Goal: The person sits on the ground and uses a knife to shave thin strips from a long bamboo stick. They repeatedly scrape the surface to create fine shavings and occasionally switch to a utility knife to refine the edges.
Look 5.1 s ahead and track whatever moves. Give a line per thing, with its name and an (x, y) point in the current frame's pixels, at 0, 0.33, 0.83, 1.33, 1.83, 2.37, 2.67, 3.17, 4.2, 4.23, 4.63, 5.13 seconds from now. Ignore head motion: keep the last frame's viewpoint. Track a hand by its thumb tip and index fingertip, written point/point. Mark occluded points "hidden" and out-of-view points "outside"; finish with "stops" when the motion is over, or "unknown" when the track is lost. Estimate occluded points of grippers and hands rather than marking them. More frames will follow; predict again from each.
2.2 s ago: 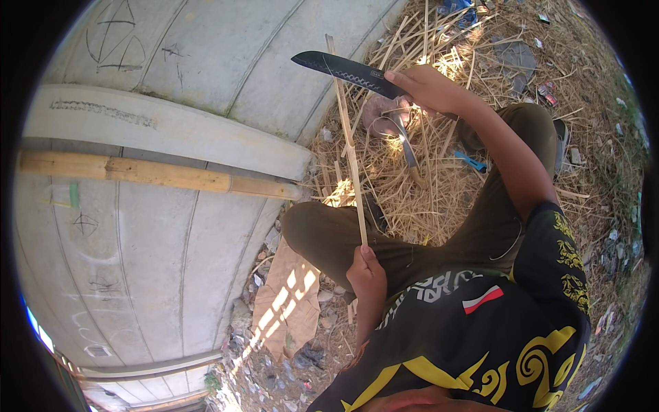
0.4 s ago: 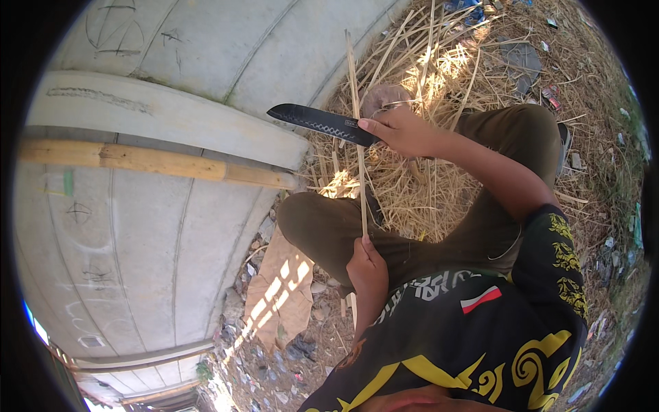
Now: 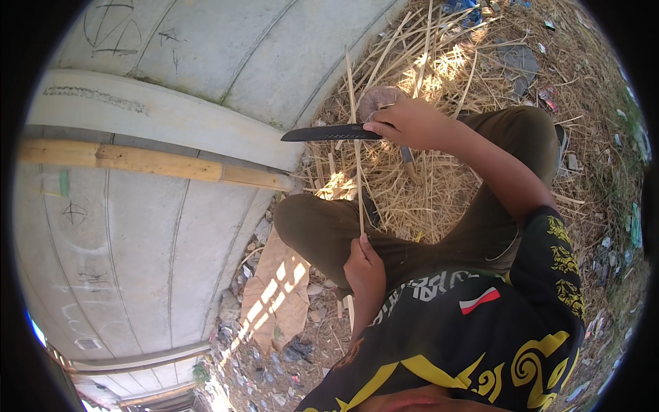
long thin bamboo strip: (357, 148) (358, 143) (328, 182) (346, 153) (362, 142) (367, 141) (374, 135) (349, 127) (358, 113) (353, 114) (333, 108) (346, 118)
large black knife: (348, 132) (376, 110) (415, 155) (434, 180) stops
blue utility knife: (468, 159) (468, 159) (468, 159) (443, 148) (450, 157) (410, 100) (310, 64) (288, 43) (328, 9) (324, 13) (289, 43) (308, 41)
left hand: (364, 237)/(369, 246) (365, 237)/(368, 248) (331, 221)/(350, 229) (339, 139)/(354, 147) (362, 153)/(369, 160) (367, 146)/(378, 153) (378, 137)/(384, 145) (335, 73)/(349, 82) (348, 85)/(363, 98) (341, 85)/(356, 98) (317, 80)/(329, 98) (326, 80)/(342, 100)
right hand: (371, 113)/(387, 115) (385, 101)/(392, 94) (443, 133)/(449, 135) (465, 161)/(464, 159) (466, 165)/(471, 164) (442, 100)/(452, 100) (361, 41)/(358, 52) (343, 50)/(353, 50) (367, 23)/(372, 27) (364, 28)/(370, 31) (349, 68)/(347, 63) (351, 49)/(354, 47)

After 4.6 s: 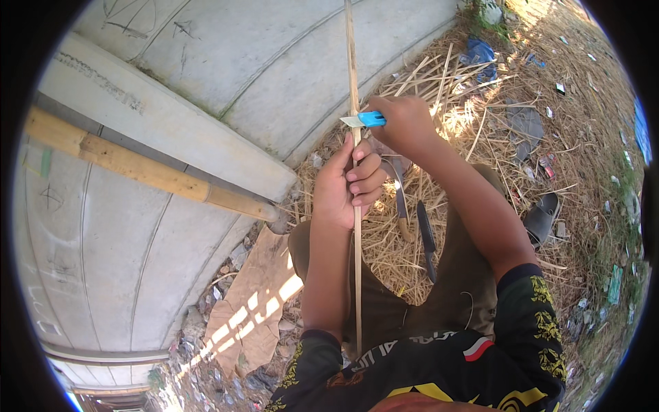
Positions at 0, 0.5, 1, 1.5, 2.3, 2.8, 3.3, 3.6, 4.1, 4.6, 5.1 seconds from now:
long thin bamboo strip: (357, 170) (367, 182) (396, 195) (368, 218) (360, 206) (368, 202) (358, 207) (357, 206) (360, 220) (351, 210) (368, 210)
blue utility knife: (374, 119) (372, 106) (432, 57) (424, 87) (371, 135) (380, 97) (364, 129) (367, 107) (442, 70) (359, 147) (366, 89)
left hand: (345, 132)/(355, 157) (354, 134)/(368, 160) (399, 169)/(401, 199) (367, 195)/(373, 219) (352, 161)/(362, 187) (361, 176)/(371, 202) (350, 172)/(361, 198) (358, 182)/(368, 206) (363, 209)/(365, 229) (343, 174)/(352, 196) (361, 183)/(369, 206)
right hand: (375, 119)/(376, 113) (380, 97)/(384, 96) (440, 65)/(440, 68) (411, 86)/(421, 99) (378, 126)/(380, 125) (394, 103)/(396, 105) (376, 125)/(379, 126) (387, 101)/(388, 102) (435, 84)/(441, 89) (370, 146)/(372, 142) (379, 95)/(380, 96)

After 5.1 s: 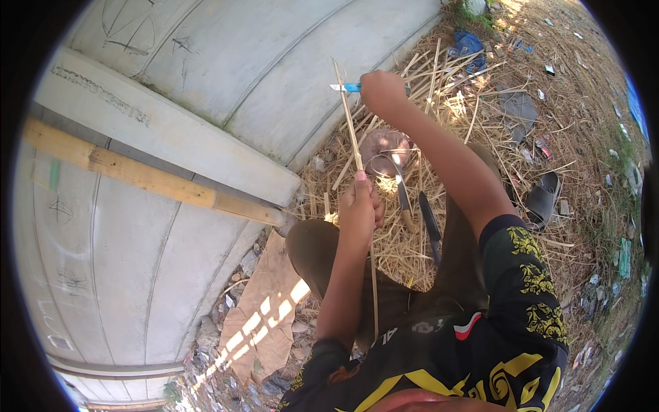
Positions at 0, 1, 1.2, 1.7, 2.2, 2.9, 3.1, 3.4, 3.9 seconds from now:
long thin bamboo strip: (366, 198) (346, 205) (352, 208) (365, 206) (355, 230) (363, 224) (367, 225) (359, 246) (318, 279)
blue utility knife: (354, 88) (356, 149) (356, 147) (369, 89) (384, 123) (360, 161) (370, 128) (369, 136) (340, 168)
left hand: (357, 172)/(366, 194) (334, 181)/(348, 195) (336, 180)/(351, 198) (362, 200)/(372, 219) (346, 219)/(357, 228) (357, 202)/(363, 211) (364, 216)/(369, 225) (361, 255)/(367, 262) (329, 295)/(336, 297)
right hand: (368, 92)/(369, 94) (364, 147)/(368, 146) (365, 139)/(369, 140) (386, 92)/(387, 94) (390, 132)/(399, 129) (374, 153)/(377, 155) (385, 126)/(386, 127) (378, 130)/(380, 129) (338, 173)/(343, 171)

